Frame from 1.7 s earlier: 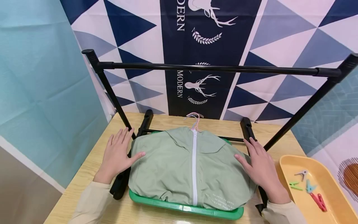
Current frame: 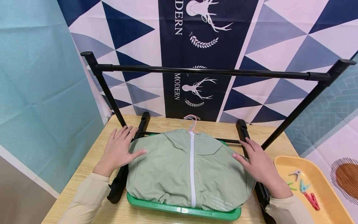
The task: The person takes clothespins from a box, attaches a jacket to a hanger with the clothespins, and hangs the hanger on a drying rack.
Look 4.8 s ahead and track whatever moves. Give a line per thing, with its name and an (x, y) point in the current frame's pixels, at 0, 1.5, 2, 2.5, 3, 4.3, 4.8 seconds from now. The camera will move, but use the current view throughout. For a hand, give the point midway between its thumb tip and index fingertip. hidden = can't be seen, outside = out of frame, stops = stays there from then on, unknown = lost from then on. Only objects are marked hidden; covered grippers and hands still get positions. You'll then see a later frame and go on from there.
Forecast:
left hand: (146, 139) (152, 140) (152, 144) stops
right hand: (243, 147) (236, 155) (235, 157) (234, 159) (234, 158) (233, 158) (234, 155)

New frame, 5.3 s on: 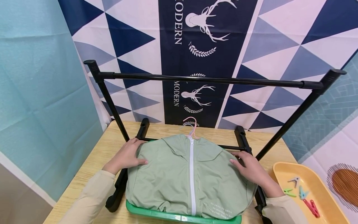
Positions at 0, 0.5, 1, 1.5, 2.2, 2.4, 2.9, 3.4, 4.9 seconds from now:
left hand: (153, 151) (153, 151) (153, 151) (153, 150) (148, 144) (148, 144) (146, 145) (144, 145) (142, 149)
right hand: (236, 156) (240, 156) (240, 155) (240, 156) (239, 155) (239, 154) (241, 153) (241, 154) (246, 159)

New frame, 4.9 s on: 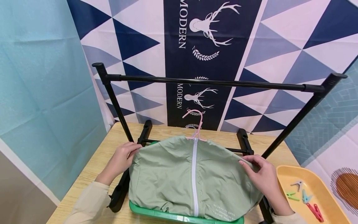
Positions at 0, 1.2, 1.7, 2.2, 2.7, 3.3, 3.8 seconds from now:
right hand: (248, 161) (247, 160) (256, 163) (267, 164) (276, 164) (288, 164) (296, 167)

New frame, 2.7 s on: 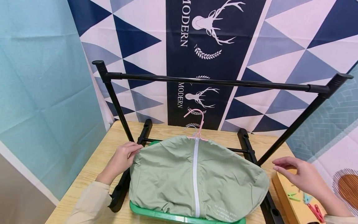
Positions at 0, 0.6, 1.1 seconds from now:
right hand: (279, 166) (290, 165) (298, 168)

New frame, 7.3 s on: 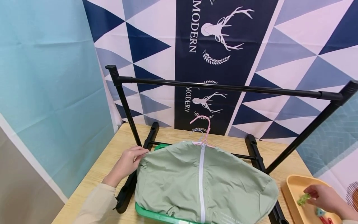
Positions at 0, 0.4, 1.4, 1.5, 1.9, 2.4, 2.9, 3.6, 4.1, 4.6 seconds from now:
green clothespin: hidden (304, 197) (297, 185) (296, 185) (291, 179) (283, 173) (278, 168) (267, 161) (259, 159) (257, 159)

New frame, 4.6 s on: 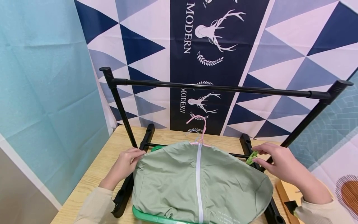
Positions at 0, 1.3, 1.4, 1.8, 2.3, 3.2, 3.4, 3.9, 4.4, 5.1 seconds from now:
pink plastic hanger: (202, 138) (202, 137) (202, 137) (202, 137) (202, 137) (202, 137) (202, 135) (204, 130) (204, 128) (204, 127)
green clothespin: (252, 157) (238, 150) (236, 149) (230, 147) (219, 149) (203, 154) (201, 152) (196, 151) (193, 150) (188, 147)
right hand: (258, 156) (245, 148) (244, 148) (238, 145) (226, 148) (209, 152) (207, 151) (202, 150) (198, 148) (194, 146)

